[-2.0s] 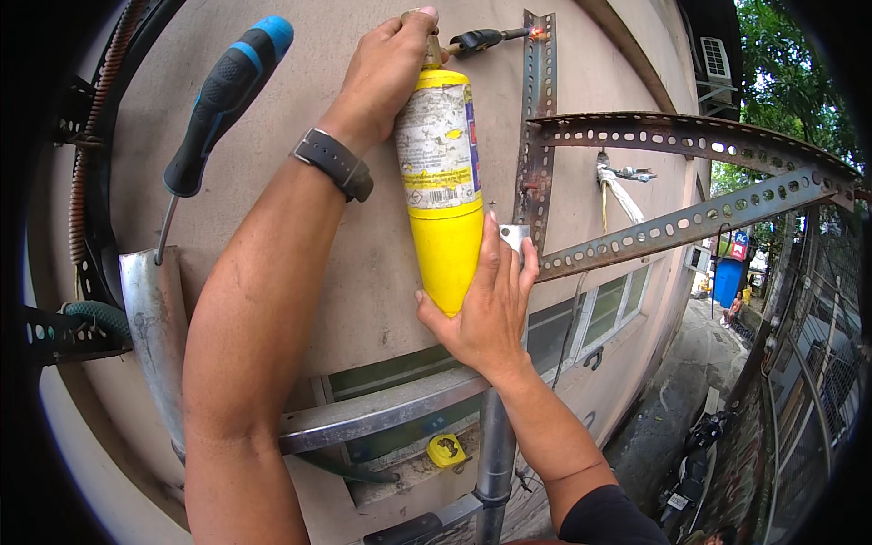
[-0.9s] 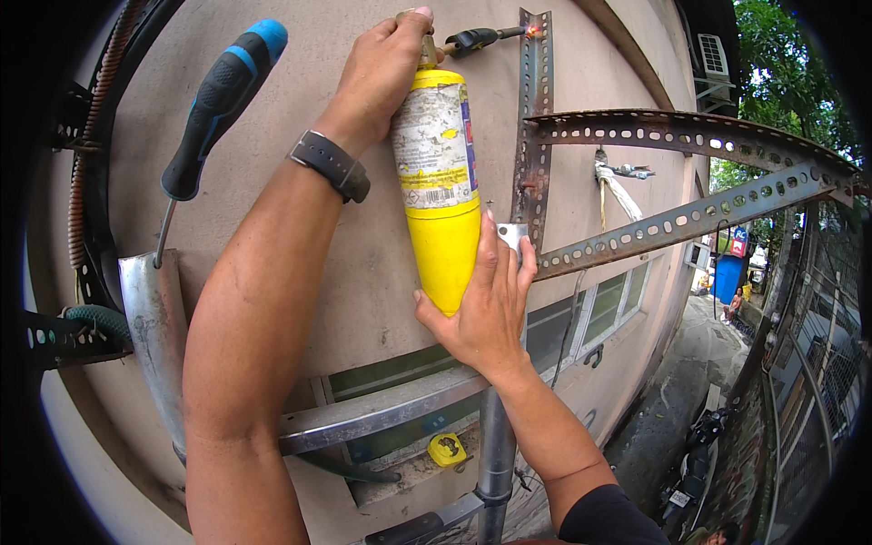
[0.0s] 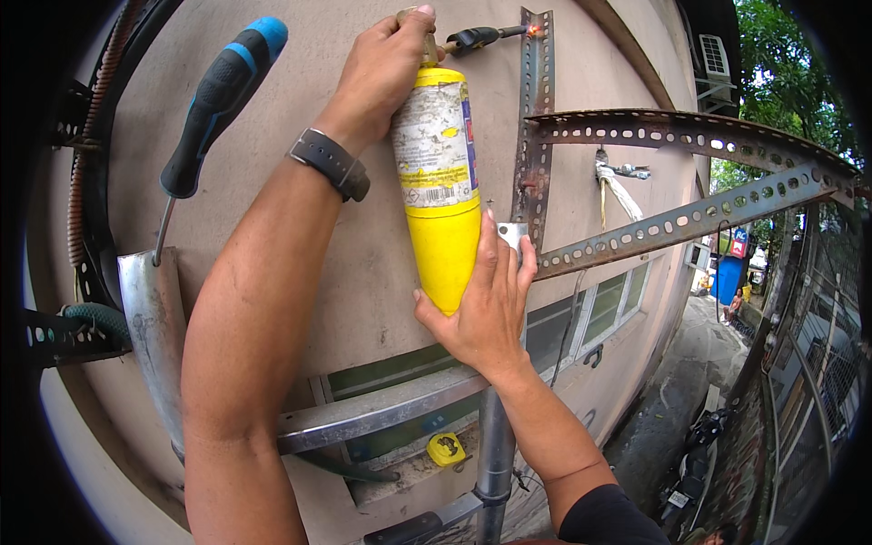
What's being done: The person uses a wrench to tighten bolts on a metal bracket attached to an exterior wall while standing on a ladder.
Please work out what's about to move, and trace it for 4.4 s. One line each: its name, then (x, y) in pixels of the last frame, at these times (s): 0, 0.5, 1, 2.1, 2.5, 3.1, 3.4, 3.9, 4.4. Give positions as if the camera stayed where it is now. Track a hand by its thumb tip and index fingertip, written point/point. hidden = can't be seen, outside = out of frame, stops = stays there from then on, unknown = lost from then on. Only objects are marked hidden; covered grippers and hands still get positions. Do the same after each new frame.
yellow gas canister blowtorch: (437, 161) (409, 167) (353, 119) (432, 163) stops
left hand: (427, 18)/(427, 34) (386, 23)/(398, 29) (337, 10)/(349, 9) (422, 12)/(428, 35) (425, 9)/(430, 39) (430, 11)/(430, 36) (429, 10)/(433, 39) (426, 13)/(431, 41) (426, 12)/(438, 46)
right hand: (425, 292)/(490, 212) (412, 295)/(496, 211) (368, 284)/(433, 189) (423, 296)/(491, 214) stops

